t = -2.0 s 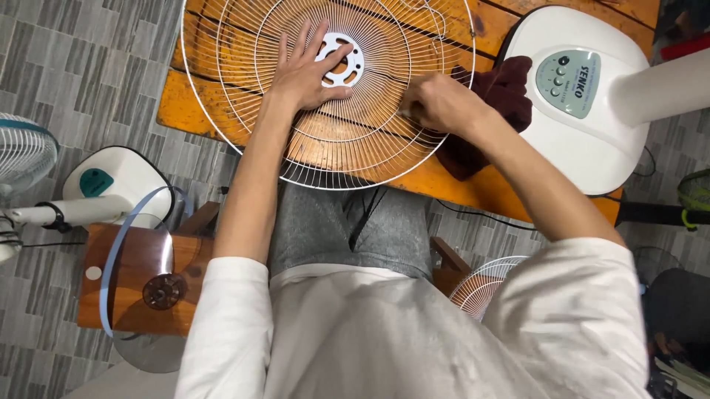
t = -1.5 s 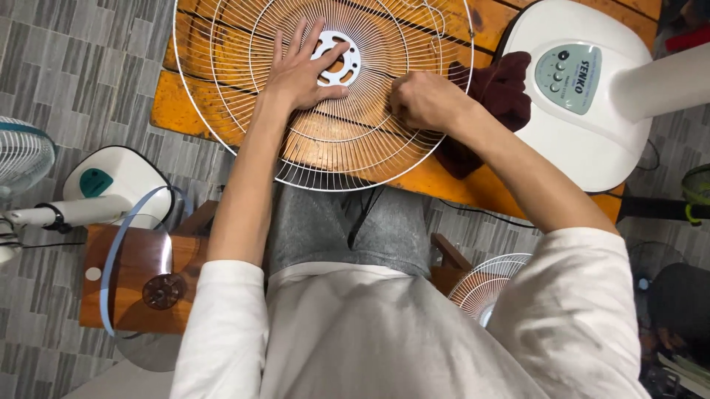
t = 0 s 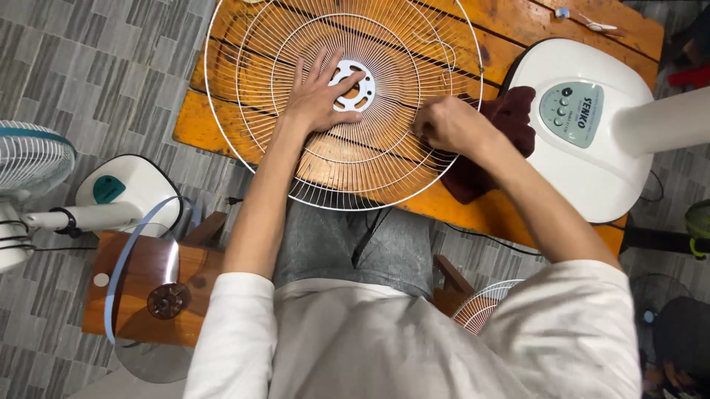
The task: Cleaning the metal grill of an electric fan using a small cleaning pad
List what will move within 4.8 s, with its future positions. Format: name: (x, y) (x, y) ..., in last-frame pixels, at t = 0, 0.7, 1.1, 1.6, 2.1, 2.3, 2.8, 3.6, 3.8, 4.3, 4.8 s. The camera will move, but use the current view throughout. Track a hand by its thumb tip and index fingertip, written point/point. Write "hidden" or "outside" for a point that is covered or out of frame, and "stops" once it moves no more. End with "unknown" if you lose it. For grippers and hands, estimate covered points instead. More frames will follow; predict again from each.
white wire fan grill with open hub: (348, 88) (347, 88) (347, 86) (346, 84) (324, 69) (314, 56) (308, 57) (347, 71) (351, 68) (353, 70) (362, 72)
small gray cleaning pad: (420, 131) (430, 124) (420, 128) (452, 101) (462, 66) (462, 66) (462, 66) (462, 71) (453, 78) (496, 91) (533, 43)
maroon cloth: (505, 127) (505, 127) (505, 127) (505, 127) (499, 132) (518, 161) (691, 205) (598, 152) stops
left hand: (363, 118)/(361, 71) (362, 118)/(359, 71) (361, 116)/(358, 71) (361, 114)/(361, 70) (352, 106)/(353, 63) (350, 97)/(350, 52) (343, 97)/(339, 52) (432, 73)/(434, 71) (409, 85)/(425, 75) (464, 95)/(476, 89) (505, 19)/(513, 11)
right hand: (434, 125)/(419, 127) (440, 125)/(440, 128) (426, 118)/(419, 121) (455, 89)/(451, 81) (469, 159)/(473, 145) (515, 180)/(512, 171) (679, 191)/(709, 189) (447, 153)/(472, 120) (445, 157)/(473, 123) (445, 155)/(470, 127) (452, 160)/(475, 134)

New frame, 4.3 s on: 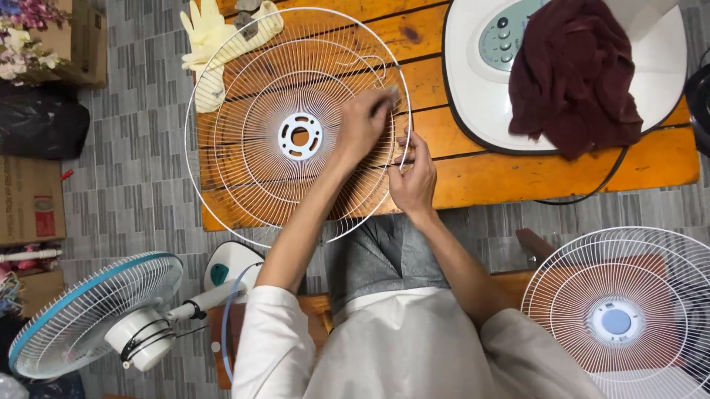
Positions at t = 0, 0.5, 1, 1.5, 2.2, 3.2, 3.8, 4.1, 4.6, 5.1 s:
white wire fan grill with open hub: (300, 136) (305, 134) (303, 134) (305, 134) (307, 138) (315, 144) (322, 144) stops
small gray cleaning pad: (389, 100) (393, 45) (405, 58) (406, 81) (419, 20) (384, 69) (352, 140) (347, 150) (344, 167) (320, 163)
left hand: (391, 106)/(397, 96) (384, 28)/(384, 19) (389, 59)/(397, 52) (407, 73)/(401, 72) (412, 36)/(416, 2) (336, 77)/(335, 56) (330, 116)/(324, 95) stops
right hand: (396, 167)/(405, 133) (400, 171)/(410, 137) (396, 169)/(408, 138) (399, 169)/(409, 138) (427, 145)/(419, 136) (398, 62)/(390, 40) (368, 132)/(357, 130) (366, 146)/(363, 150) (364, 162)/(362, 168) (343, 157)/(337, 163)

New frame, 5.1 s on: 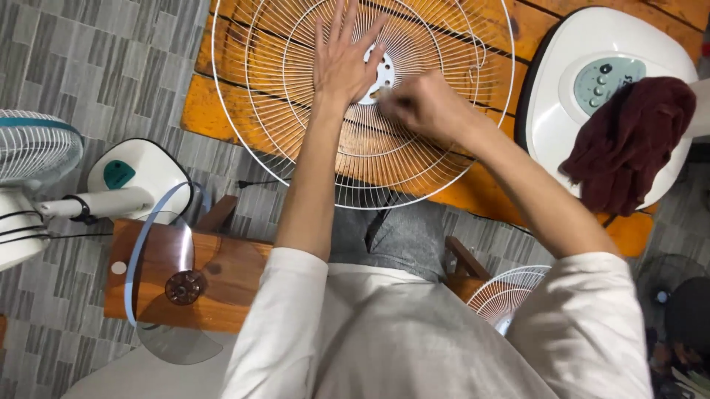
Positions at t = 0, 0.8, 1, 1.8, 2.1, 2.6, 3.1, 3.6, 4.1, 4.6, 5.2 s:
small gray cleaning pad: (389, 105) (410, 123) (415, 78) (429, 86) (437, 69) (449, 107) (434, 104) (435, 92) (431, 84) (433, 86) (423, 73)
left hand: (383, 43)/(385, 12) (383, 43)/(383, 12) (398, 59)/(384, 16) (386, 51)/(381, 19) (384, 50)/(382, 19) (402, 65)/(383, 15) stops
right hand: (394, 105)/(384, 109) (410, 123)/(406, 126) (424, 62)/(425, 63) (433, 73)/(433, 68) (446, 57)/(447, 59) (464, 108)/(466, 114) (440, 106)/(437, 102) (443, 86)/(440, 82) (436, 70)/(433, 77) (440, 81)/(436, 78) (431, 62)/(417, 62)

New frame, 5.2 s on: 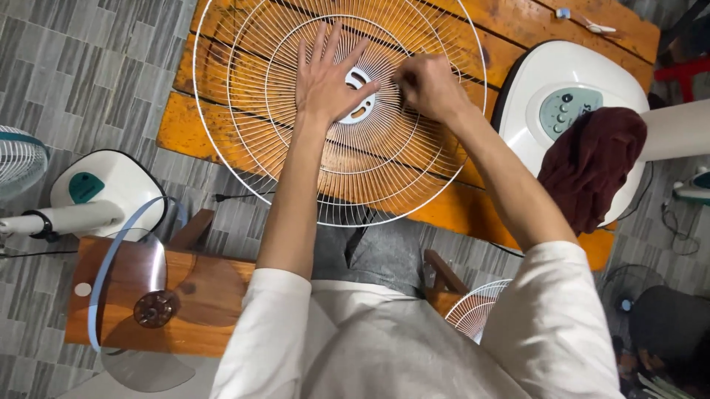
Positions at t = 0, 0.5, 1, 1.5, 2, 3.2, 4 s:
small gray cleaning pad: (404, 89) (403, 83) (399, 81) (399, 68) (403, 67) hidden (383, 39)
left hand: (382, 83)/(365, 39) (382, 84)/(364, 38) (382, 84)/(364, 39) (385, 84)/(365, 37) (385, 87)/(367, 40) (380, 98)/(367, 38) (388, 101)/(344, 33)
right hand: (411, 78)/(398, 78) (413, 73)/(404, 79) (406, 72)/(395, 75) (413, 65)/(399, 65) (415, 62)/(403, 59) (384, 75)/(372, 74) (384, 37)/(379, 34)

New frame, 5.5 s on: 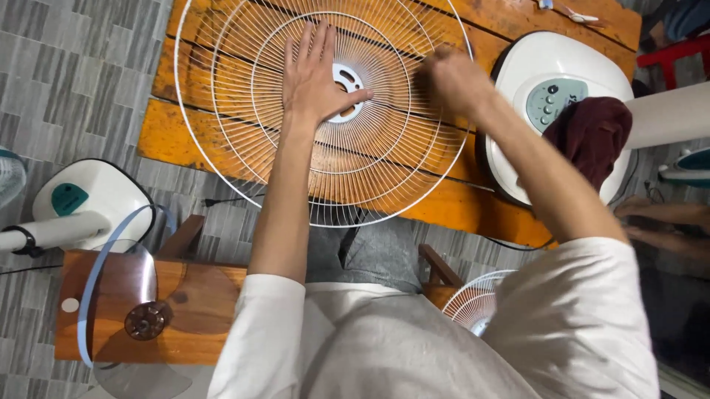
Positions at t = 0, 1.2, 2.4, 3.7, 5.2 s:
small gray cleaning pad: (423, 80) (420, 84) (384, 44) (387, 14) (346, 6)
right hand: (450, 81)/(425, 68) (427, 78)/(427, 79) (388, 37)/(392, 37) (386, 5)/(398, 6) (356, 15)/(345, 4)

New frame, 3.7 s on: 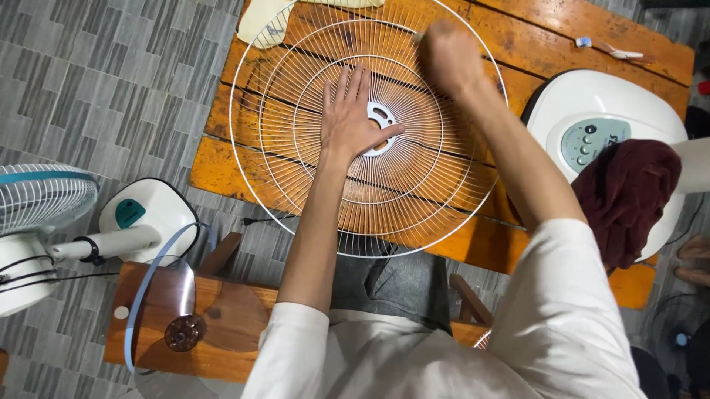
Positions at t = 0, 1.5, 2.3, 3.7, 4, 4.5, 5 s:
small gray cleaning pad: (423, 47) (383, 39) (373, 54) (373, 33) (370, 32) (370, 33) (358, 42)
right hand: (423, 37)/(434, 38) (392, 47)/(382, 37) (382, 55)/(380, 56) (373, 27)/(377, 23) (375, 20)/(378, 22) (381, 26)/(385, 35) (368, 45)/(372, 59)

